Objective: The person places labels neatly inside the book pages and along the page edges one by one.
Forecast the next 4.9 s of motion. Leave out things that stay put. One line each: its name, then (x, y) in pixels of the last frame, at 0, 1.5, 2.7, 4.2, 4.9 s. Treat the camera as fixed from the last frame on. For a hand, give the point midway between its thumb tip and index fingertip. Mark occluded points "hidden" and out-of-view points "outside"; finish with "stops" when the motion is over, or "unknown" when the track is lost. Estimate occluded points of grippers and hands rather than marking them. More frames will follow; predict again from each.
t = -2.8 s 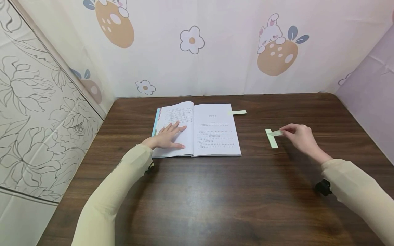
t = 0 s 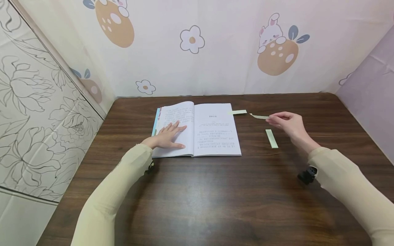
pale green sticky label: (260, 117) (241, 115) (237, 120) stops
right hand: (279, 117) (256, 112) (250, 116) (241, 122) unknown

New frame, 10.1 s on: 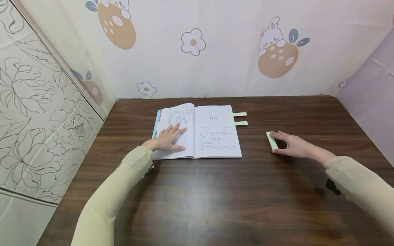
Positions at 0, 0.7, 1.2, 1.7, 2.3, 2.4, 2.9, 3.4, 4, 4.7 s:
pale green sticky label: (272, 141) (272, 141) (272, 140) (272, 138) (272, 137) (272, 136) (274, 134) (276, 132) (277, 130) (278, 126)
right hand: (278, 142) (279, 144) (280, 142) (282, 140) (284, 137) (285, 136) (287, 133) (290, 131) (293, 129) (293, 125)

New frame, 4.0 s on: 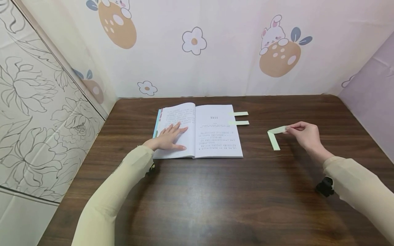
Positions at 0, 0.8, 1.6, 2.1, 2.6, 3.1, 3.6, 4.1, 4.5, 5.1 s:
pale green sticky label: (278, 130) (279, 126) (268, 124) (258, 122) (253, 122) (245, 125) (240, 127) (239, 129) (239, 130) (242, 130)
right hand: (294, 128) (294, 125) (285, 124) (273, 123) (268, 122) (260, 122) (254, 125) (253, 126) (253, 127) (257, 123)

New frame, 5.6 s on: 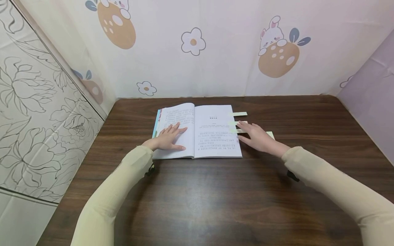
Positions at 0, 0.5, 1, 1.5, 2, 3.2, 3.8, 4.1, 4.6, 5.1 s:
right hand: (245, 131) (241, 138) (237, 140) unknown

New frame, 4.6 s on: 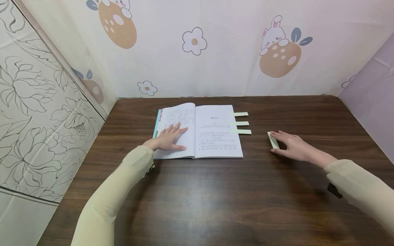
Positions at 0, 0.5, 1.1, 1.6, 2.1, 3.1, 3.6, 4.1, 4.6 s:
pale green sticky label: (273, 141) (274, 141) (273, 141) (274, 141) (273, 140) (273, 139) (274, 138) (275, 135) (278, 131)
right hand: (278, 142) (279, 144) (281, 145) (282, 145) (281, 144) (282, 139) (285, 137) (288, 133) (292, 129)

